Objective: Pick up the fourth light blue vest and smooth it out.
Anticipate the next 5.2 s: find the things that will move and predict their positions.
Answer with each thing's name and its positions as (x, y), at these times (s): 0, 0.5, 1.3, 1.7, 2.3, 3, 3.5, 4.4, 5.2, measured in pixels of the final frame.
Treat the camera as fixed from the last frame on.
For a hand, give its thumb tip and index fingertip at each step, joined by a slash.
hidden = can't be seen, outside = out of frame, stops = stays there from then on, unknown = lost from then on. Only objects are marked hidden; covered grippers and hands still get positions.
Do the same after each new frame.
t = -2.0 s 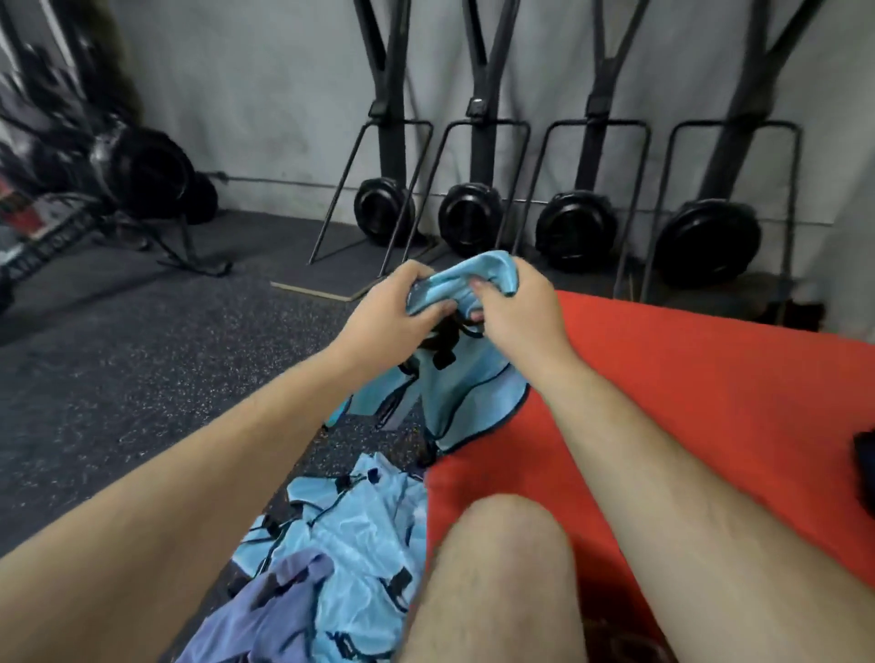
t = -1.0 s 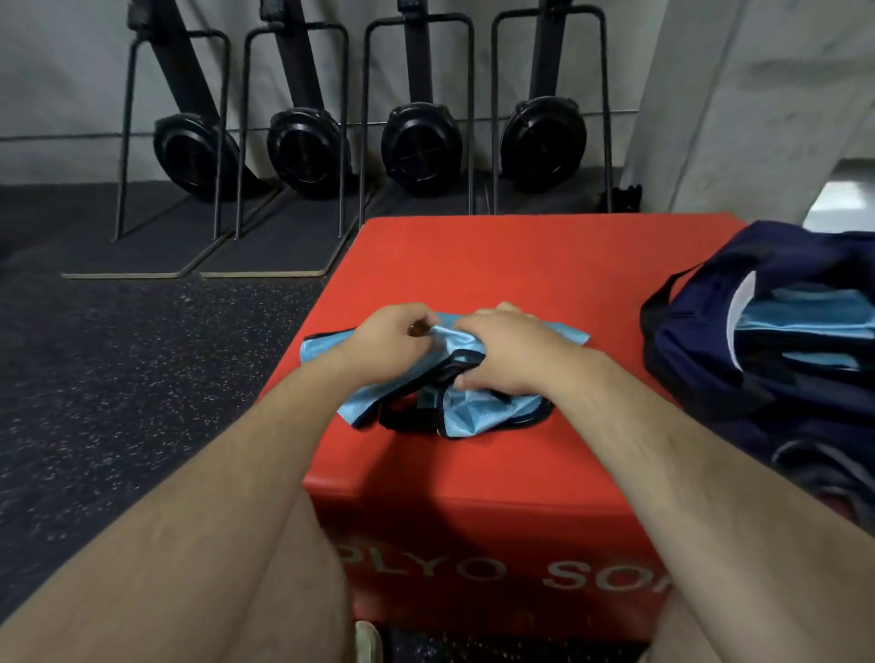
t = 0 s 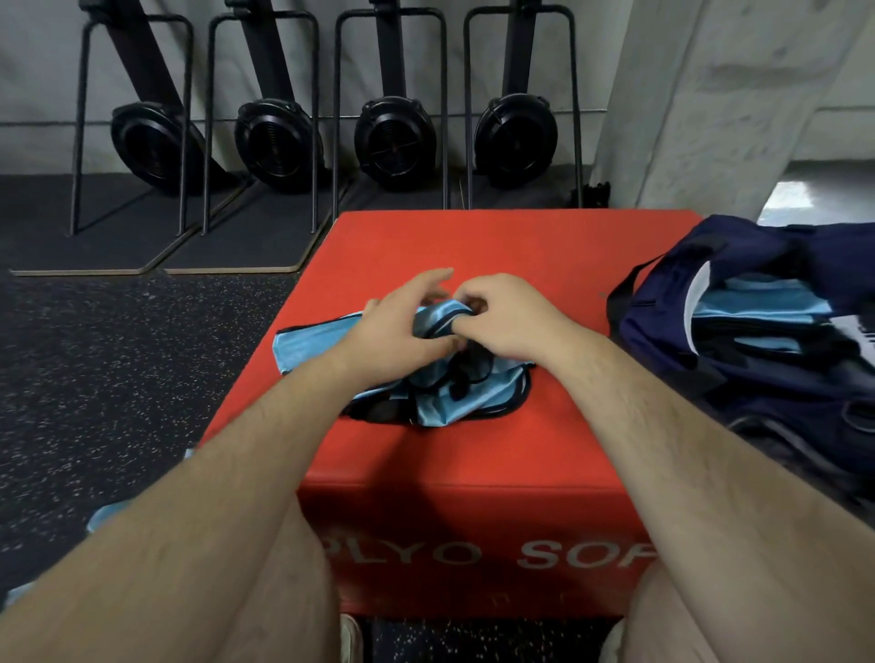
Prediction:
light blue vest with black trim: (437, 372) (426, 352) (425, 337) (463, 357) (442, 356) (458, 320) (469, 319) (511, 327) (445, 299)
left hand: (453, 341)/(453, 287) (355, 298)/(367, 270) (402, 260)/(402, 262) (483, 312)/(486, 263) (460, 293)/(467, 282) (458, 281)/(437, 291) (402, 284)/(412, 276) (452, 317)/(457, 293) (321, 185)/(369, 181)
right hand: (458, 321)/(451, 322) (486, 316)/(484, 327) (473, 326)/(497, 335) (477, 313)/(494, 319) (475, 315)/(489, 325) (565, 274)/(563, 230) (564, 243)/(557, 257) (560, 249)/(582, 264) (622, 257)/(597, 261)

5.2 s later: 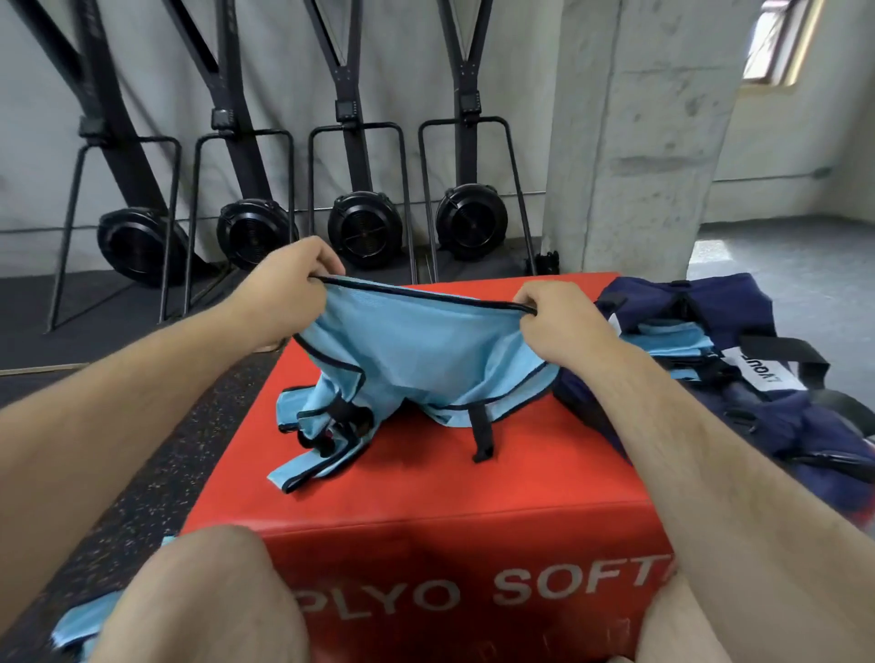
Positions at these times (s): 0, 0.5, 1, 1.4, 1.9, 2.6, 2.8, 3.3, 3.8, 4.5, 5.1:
light blue vest with black trim: (403, 355) (377, 335) (391, 338) (388, 343) (393, 368) (386, 469) (384, 470) (381, 453) (391, 439) (394, 429) (391, 430)
left hand: (303, 279)/(339, 273) (338, 242)/(286, 238) (270, 217)/(262, 218) (269, 214)/(242, 223) (285, 260)/(274, 268) (386, 395)/(377, 396) (376, 403)/(374, 404) (391, 389)/(385, 386) (375, 342)/(384, 379) (346, 357)/(362, 362) (349, 350)/(357, 357)
right hand: (534, 314)/(517, 318) (560, 215)/(543, 223) (559, 179)/(551, 177) (556, 201)/(553, 185) (545, 236)/(550, 230) (442, 465)/(413, 474) (439, 501)/(401, 499) (399, 417)/(386, 421) (362, 380)/(409, 403) (377, 381)/(382, 375) (387, 370)/(388, 357)

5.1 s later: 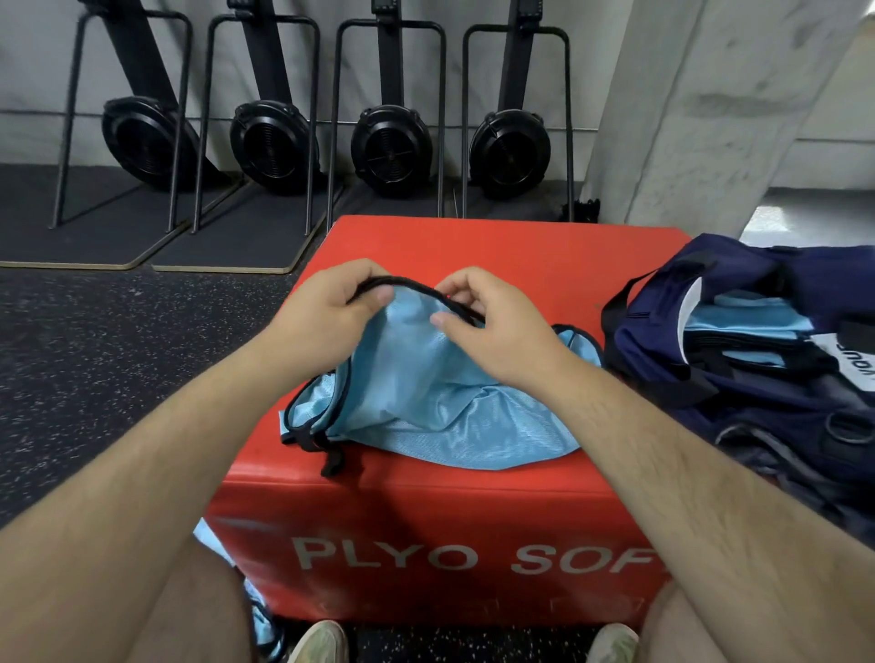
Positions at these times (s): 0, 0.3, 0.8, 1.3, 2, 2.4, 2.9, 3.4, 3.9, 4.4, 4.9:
light blue vest with black trim: (431, 390) (421, 379) (442, 374) (465, 415) (467, 413) (465, 413) (465, 417) (451, 325) (462, 266) (481, 265) (453, 228)
left hand: (388, 288)/(398, 297) (298, 251)/(316, 247) (299, 288)/(332, 286) (498, 312)/(476, 326) (488, 283)/(465, 324) (461, 301)/(494, 307) (474, 310)/(498, 299) (274, 194)/(300, 170) (221, 10)/(281, 5) outside (332, 79)/outside
right hand: (432, 317)/(435, 301) (468, 343)/(494, 353) (529, 306)/(558, 315) (488, 298)/(483, 308) (497, 290)/(523, 321) (483, 328)/(474, 325) (469, 302)/(476, 306) (687, 196)/(669, 192) (773, 84)/(723, 87) (791, 33)/(762, 51) (688, 14)/outside

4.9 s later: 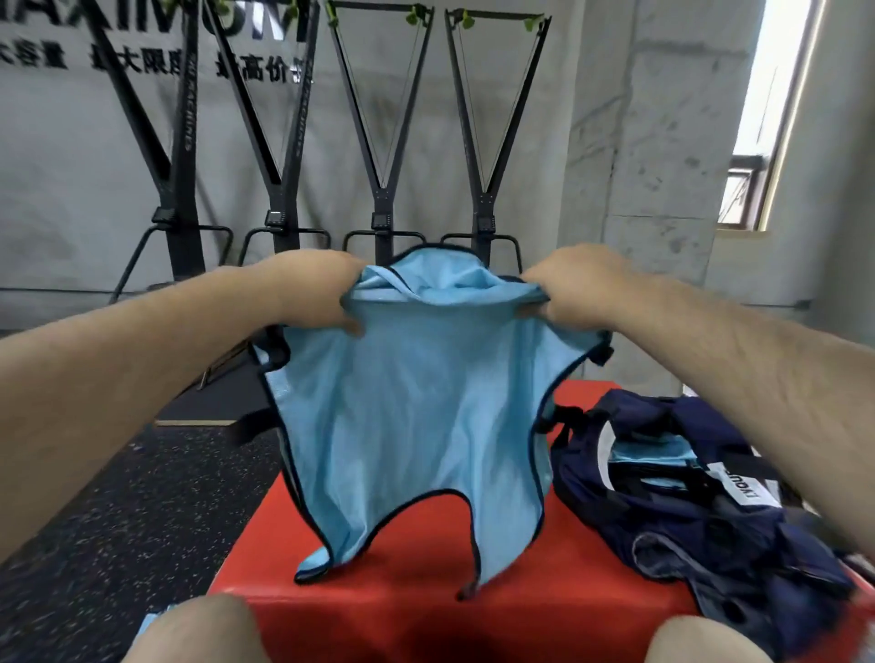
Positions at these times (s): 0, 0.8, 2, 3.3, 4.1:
light blue vest with black trim: (424, 396) (436, 397) (445, 429) (423, 439) (417, 447)
left hand: (365, 329)/(354, 292) (281, 295)/(308, 299) (345, 328)/(314, 324) (389, 478)/(390, 471) (375, 512)/(378, 503)
right hand: (523, 304)/(533, 296) (587, 306)/(562, 316) (527, 345)/(564, 334) (500, 483)/(489, 461) (490, 504)/(487, 490)

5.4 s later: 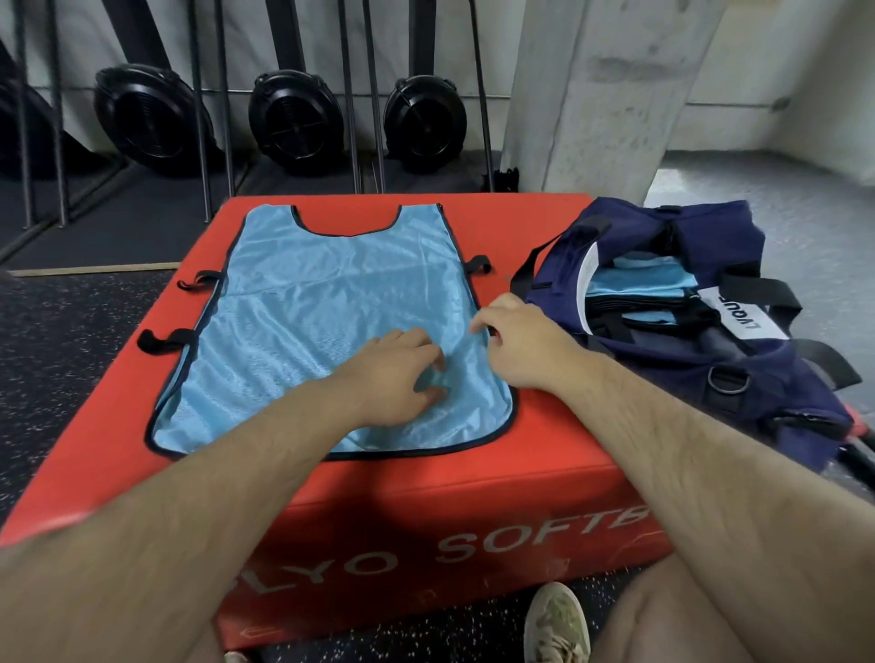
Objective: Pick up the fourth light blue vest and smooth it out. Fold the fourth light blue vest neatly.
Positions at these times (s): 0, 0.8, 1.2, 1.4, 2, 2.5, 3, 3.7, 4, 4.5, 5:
light blue vest with black trim: (339, 328) (343, 322) (347, 329) (332, 328) (318, 348) (318, 348) (318, 348) (318, 348) (321, 345) (322, 333) (321, 329)
left hand: (447, 391)/(444, 367) (363, 369)/(361, 346) (203, 396)/(210, 361) (160, 403)/(172, 385) (244, 347)/(223, 341) (307, 318)/(296, 298) (334, 366)/(331, 331) (338, 524)/(331, 456) (323, 475)/(323, 468) (255, 465)/(275, 435) (166, 412)/(157, 421)
right hand: (495, 340)/(471, 332) (395, 353)/(387, 332) (235, 410)/(249, 400) (183, 450)/(200, 430) (276, 364)/(302, 329) (357, 316)/(372, 292) (341, 366)/(348, 331) (366, 510)/(381, 459) (362, 485)/(372, 458) (400, 452)/(382, 439) (442, 403)/(444, 386)

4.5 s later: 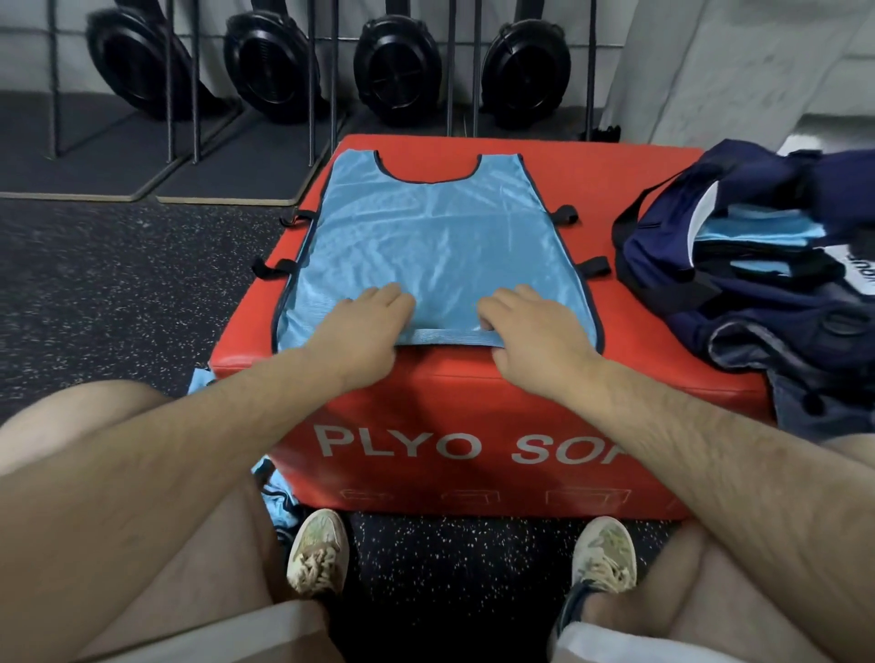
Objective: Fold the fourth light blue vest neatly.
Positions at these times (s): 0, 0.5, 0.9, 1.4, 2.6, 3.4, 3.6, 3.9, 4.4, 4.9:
light blue vest with black trim: (435, 249) (434, 246) (434, 242) (438, 248) (434, 258) (437, 254) (438, 255) (437, 240) (457, 268) (448, 309)
left hand: (384, 339)/(401, 319) (325, 284)/(318, 291) (326, 282)/(314, 284) (329, 277)/(308, 286) (337, 291)/(317, 299) (339, 292)/(318, 300) (334, 287)/(316, 294) (311, 258)/(310, 259) (245, 233)/(248, 235) (334, 182)/(309, 208)
right hand: (502, 347)/(489, 332) (544, 312)/(546, 298) (568, 301)/(557, 296) (569, 273)/(579, 302) (559, 374)/(560, 358) (576, 318)/(574, 310) (572, 314)/(584, 303) (589, 266)/(596, 236) (668, 263)/(653, 262) (596, 200)/(596, 207)

